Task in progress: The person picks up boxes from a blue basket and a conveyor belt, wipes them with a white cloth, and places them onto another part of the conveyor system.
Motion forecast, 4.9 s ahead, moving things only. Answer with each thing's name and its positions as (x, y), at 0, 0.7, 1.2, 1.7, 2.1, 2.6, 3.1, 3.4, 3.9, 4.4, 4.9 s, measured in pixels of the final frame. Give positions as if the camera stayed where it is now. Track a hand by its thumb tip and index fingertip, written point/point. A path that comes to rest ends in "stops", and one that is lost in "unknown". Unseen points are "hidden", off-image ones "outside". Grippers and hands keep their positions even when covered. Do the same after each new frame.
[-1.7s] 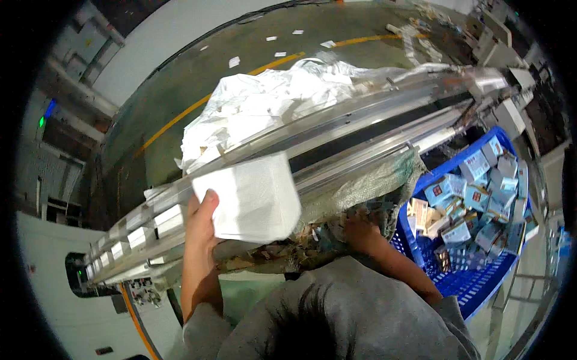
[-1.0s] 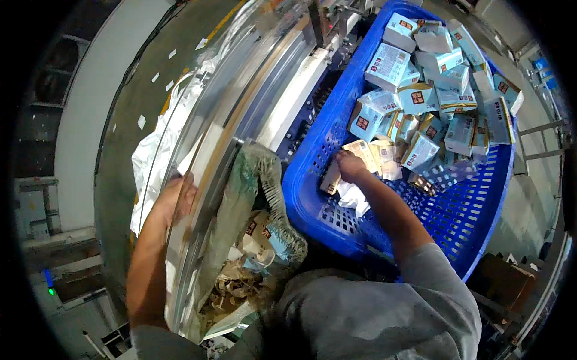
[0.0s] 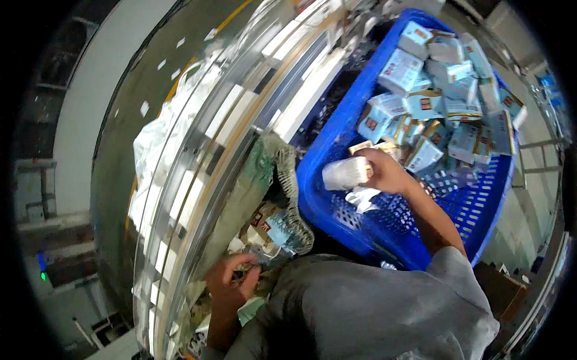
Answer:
yellow-wrapped pack of white tissues: (347, 173) (253, 246) (284, 231) (266, 312) (203, 252) (205, 246) (272, 293) (267, 303) (274, 313) (192, 268) (195, 298)
single white tissue sheet: hidden hidden hidden hidden hidden hidden hidden (268, 292) (239, 278) (250, 77) hidden
left hand: (259, 266)/(253, 253) (267, 248)/(257, 207) (266, 205)/(252, 187) (281, 301)/(238, 289) (184, 272)/(185, 244) (178, 243)/(197, 218) (258, 308)/(245, 320) (256, 303)/(251, 303) (259, 317)/(258, 330) (218, 299)/(212, 307) (204, 299)/(191, 303)
right hand: (358, 186)/(353, 163) (266, 230)/(268, 195) (294, 215)/(307, 172) (265, 263)/(244, 225) (281, 178)/(279, 164) (210, 244)/(216, 220) (282, 264)/(257, 242) (294, 305)/(293, 289) (267, 285)/(274, 258) outside (168, 286)/(158, 277)

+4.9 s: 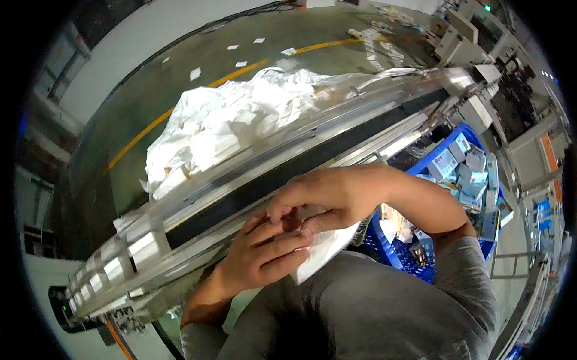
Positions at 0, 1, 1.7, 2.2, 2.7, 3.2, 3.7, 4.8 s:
blue-wrapped pack of white tissues: hidden (440, 183) (414, 216) (388, 255) (408, 187) (218, 193) hidden hidden
yellow-wrapped pack of white tissues: (388, 212) (388, 212) (388, 212) (388, 212) (388, 212) (388, 212) (388, 212) (417, 202)
left hand: (296, 259)/(302, 253) (341, 133)/(338, 146) (417, 220)/(418, 198) (388, 254)/(391, 237) (390, 266)/(382, 250) (189, 224)/(191, 205) (160, 231)/(155, 231) (326, 237)/(327, 215)
right hand: (306, 221)/(285, 209) (440, 186)/(436, 187) (422, 220)/(425, 202) (419, 241)/(392, 226) (439, 181)/(427, 166) (400, 194)/(401, 190) (344, 231)/(343, 222) (430, 197)/(426, 190)

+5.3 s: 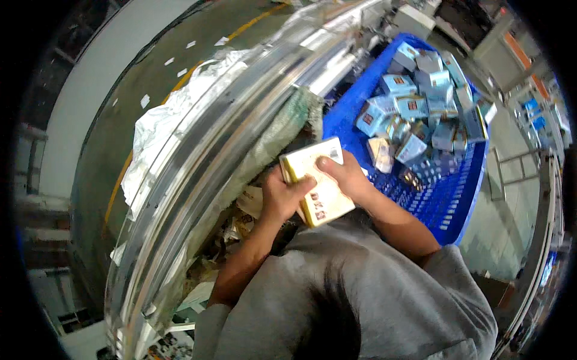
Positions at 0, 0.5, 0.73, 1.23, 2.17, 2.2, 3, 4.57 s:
yellow-wrapped pack of white tissues: (317, 182) (288, 161) (277, 165) (238, 212) (283, 204) (282, 201) (267, 189) (268, 177)
left hand: (313, 186)/(308, 169) (285, 174)/(278, 163) (323, 211)/(315, 192) (247, 238)/(230, 236) (272, 252)/(269, 247) (275, 253)/(273, 247) (264, 240)/(269, 237) (264, 229)/(275, 226)
right hand: (320, 161)/(312, 161) (306, 168)/(316, 137) (301, 163)/(297, 140) (298, 168)/(295, 160) (364, 236)/(348, 218) (351, 216)/(338, 192) (331, 174)/(326, 135) (317, 163)/(312, 157)

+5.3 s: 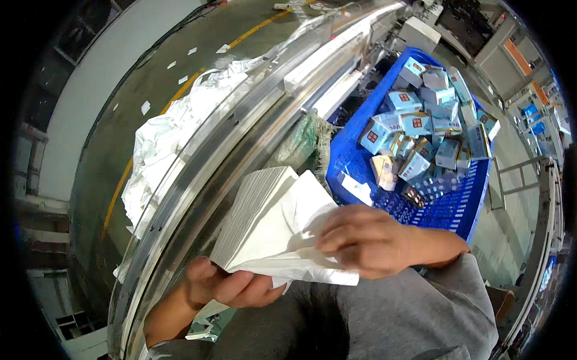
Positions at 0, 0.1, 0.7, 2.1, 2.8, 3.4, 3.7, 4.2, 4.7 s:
yellow-wrapped pack of white tissues: (269, 223) (272, 225) (282, 232) (285, 237) (244, 226) (311, 202) (308, 202) (200, 181) hidden
blue plastic basket: (415, 148) (415, 148) (415, 148) (415, 148) (415, 148) (415, 148) (415, 148) (415, 148) (430, 151)
left hand: (274, 275)/(280, 274) (274, 270)/(283, 275) (270, 283)/(277, 278) (281, 278)/(299, 278) (226, 249)/(181, 209) (212, 209)/(239, 182) (288, 219)/(271, 195) (179, 201)/(188, 207) (247, 115)/(243, 125)
right hand: (344, 269)/(342, 253) (343, 277)/(334, 252) (320, 207)/(314, 204) (300, 227)/(281, 205) (299, 201)/(260, 197) (346, 170)/(317, 157) (330, 195)/(327, 165) (345, 196)/(347, 173) (388, 225)/(398, 212)

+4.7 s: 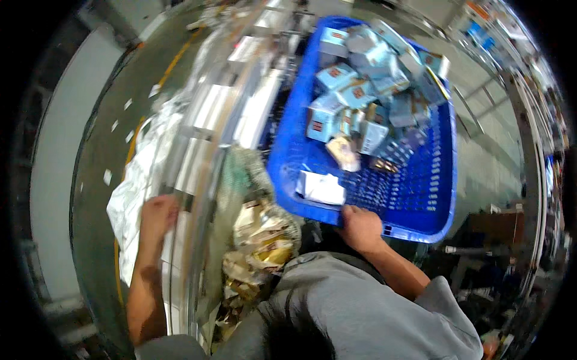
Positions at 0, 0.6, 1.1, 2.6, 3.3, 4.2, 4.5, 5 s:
blue plastic basket: (370, 130) (399, 119) (370, 131) stops
blue-wrapped pack of white tissues: hidden hidden (387, 178) (250, 265) (283, 290) (296, 189) (300, 217) (192, 293)
left hand: (174, 197)/(177, 204) (362, 116)/(349, 105) (379, 192)/(391, 170) (244, 262)/(223, 247) (258, 308)/(241, 286) (272, 254)/(265, 245) (239, 235)/(232, 231) (195, 313)/(182, 295)
right hand: (343, 227)/(349, 211) (425, 204)/(439, 183) (464, 163)/(474, 166) (253, 258)/(251, 256) (249, 260)/(238, 259) (300, 208)/(307, 166) (310, 220)/(306, 196) (296, 233)/(288, 197)

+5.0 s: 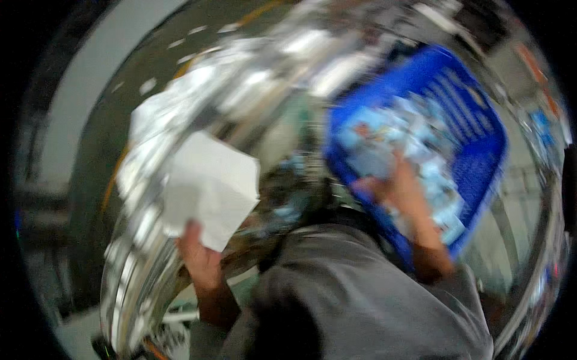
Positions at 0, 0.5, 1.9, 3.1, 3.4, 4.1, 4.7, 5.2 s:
blue-wrapped pack of white tissues: (210, 189) (161, 204) hidden hidden hidden hidden hidden hidden
blue-wrapped pack of white tissues: (371, 160) (394, 168) (299, 242) (212, 207) (243, 206) (334, 147) hidden hidden
blue-wrapped pack of white tissues: (361, 129) (361, 129) (361, 129) (361, 129) (361, 129) (361, 129) (397, 134) (346, 195)
left hand: (199, 212)/(194, 188) (148, 210)/(155, 210) (312, 196)/(301, 162) (249, 188)/(222, 157) (209, 166)/(217, 173) (275, 182)/(260, 159) (176, 186)/(164, 183) (339, 228)/(323, 167)
right hand: (363, 193)/(375, 153) (419, 189)/(425, 164) (334, 188)/(335, 181) (284, 212)/(284, 168) (298, 214)/(291, 170) (323, 179)/(364, 130) (408, 130)/(410, 123) (346, 225)/(357, 159)

